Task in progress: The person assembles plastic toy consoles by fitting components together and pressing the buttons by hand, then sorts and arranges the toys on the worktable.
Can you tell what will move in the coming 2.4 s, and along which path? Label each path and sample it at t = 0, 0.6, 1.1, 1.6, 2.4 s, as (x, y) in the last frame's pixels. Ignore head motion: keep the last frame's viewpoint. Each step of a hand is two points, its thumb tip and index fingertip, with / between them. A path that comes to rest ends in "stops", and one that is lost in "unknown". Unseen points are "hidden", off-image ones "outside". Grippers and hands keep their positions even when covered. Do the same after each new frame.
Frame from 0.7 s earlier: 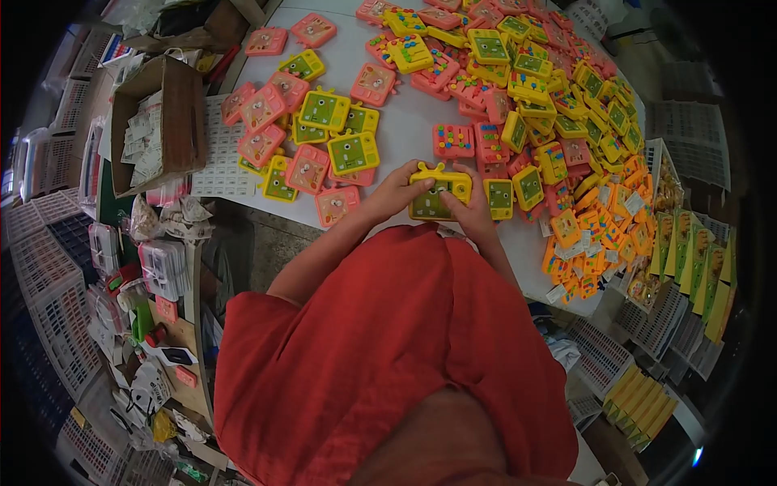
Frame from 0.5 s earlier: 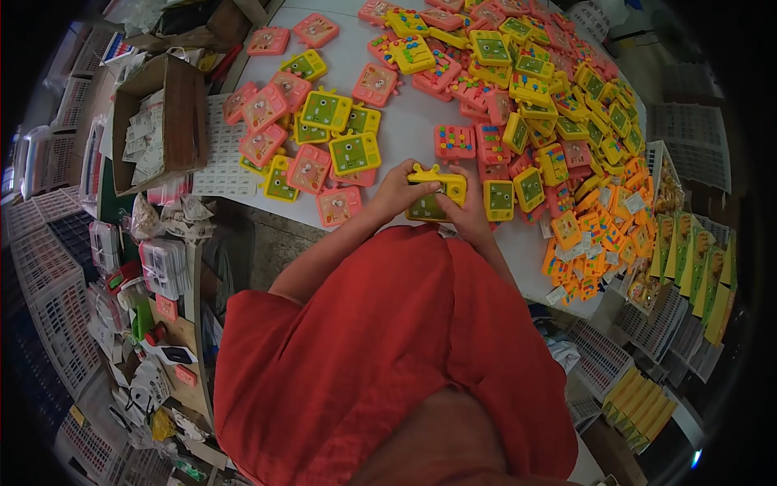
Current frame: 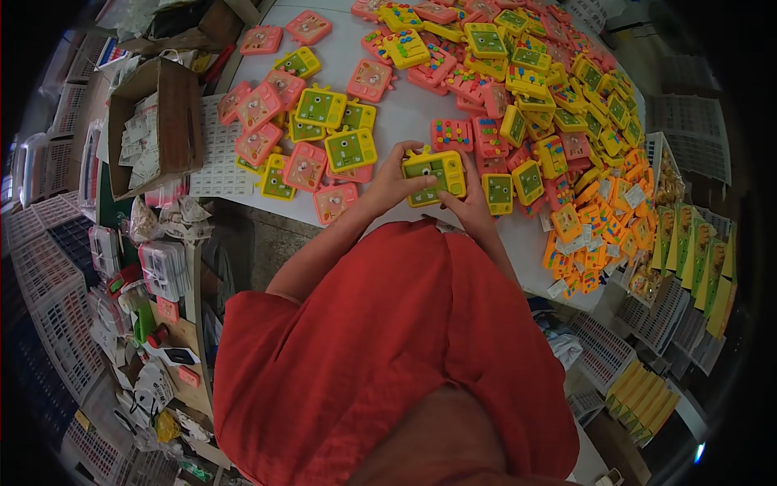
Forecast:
yellow toy console with green face: (433, 177) (429, 174) (429, 171) (292, 53) (292, 53)
pink toy console: (369, 79) (369, 79) (369, 79) (369, 79) (443, 163)
left hand: (431, 180)/(423, 149) (429, 171)/(418, 140) (432, 187)/(415, 138) (348, 64)/(334, 38) (423, 145)/(432, 136)
right hand: (440, 194)/(457, 153) (438, 195)/(453, 153) (442, 182)/(458, 152) (440, 188)/(444, 171) (469, 164)/(456, 156)

